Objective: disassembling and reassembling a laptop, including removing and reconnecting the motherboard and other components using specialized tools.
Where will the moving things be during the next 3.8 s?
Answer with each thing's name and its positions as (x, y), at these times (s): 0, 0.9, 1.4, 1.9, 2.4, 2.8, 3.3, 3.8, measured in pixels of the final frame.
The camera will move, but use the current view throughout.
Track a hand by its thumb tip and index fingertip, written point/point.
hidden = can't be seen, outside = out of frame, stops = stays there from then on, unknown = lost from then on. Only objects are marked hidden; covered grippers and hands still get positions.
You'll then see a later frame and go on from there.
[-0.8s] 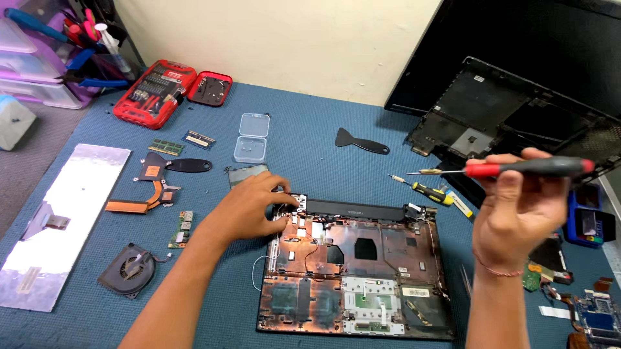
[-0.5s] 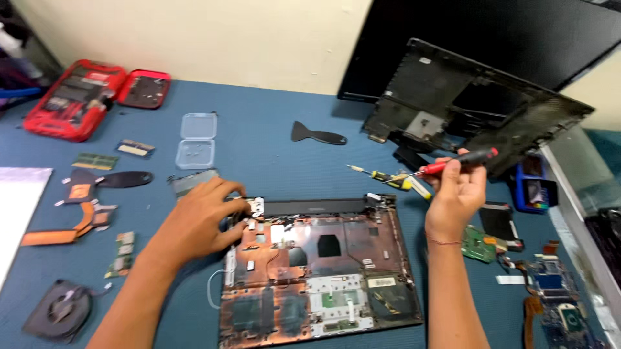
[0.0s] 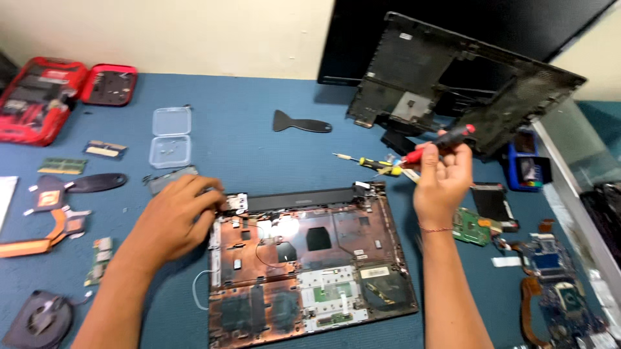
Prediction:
red and black screwdriver: (432, 147) (357, 172) (248, 157) (244, 163) (235, 170) (225, 182) (224, 188) (227, 181)
left hand: (210, 209)/(220, 208) (218, 230)/(223, 212) (210, 211)/(213, 206) (209, 216)/(208, 209) (209, 218)/(209, 210) (204, 202)/(213, 183) (221, 179)/(232, 170) (228, 176)/(226, 163)
right hand: (432, 147)/(441, 136) (355, 172)/(363, 155) (244, 159)/(255, 135) (240, 164)/(249, 143) (217, 180)/(241, 156) (208, 191)/(234, 173) (227, 191)/(237, 176) (226, 186)/(232, 181)

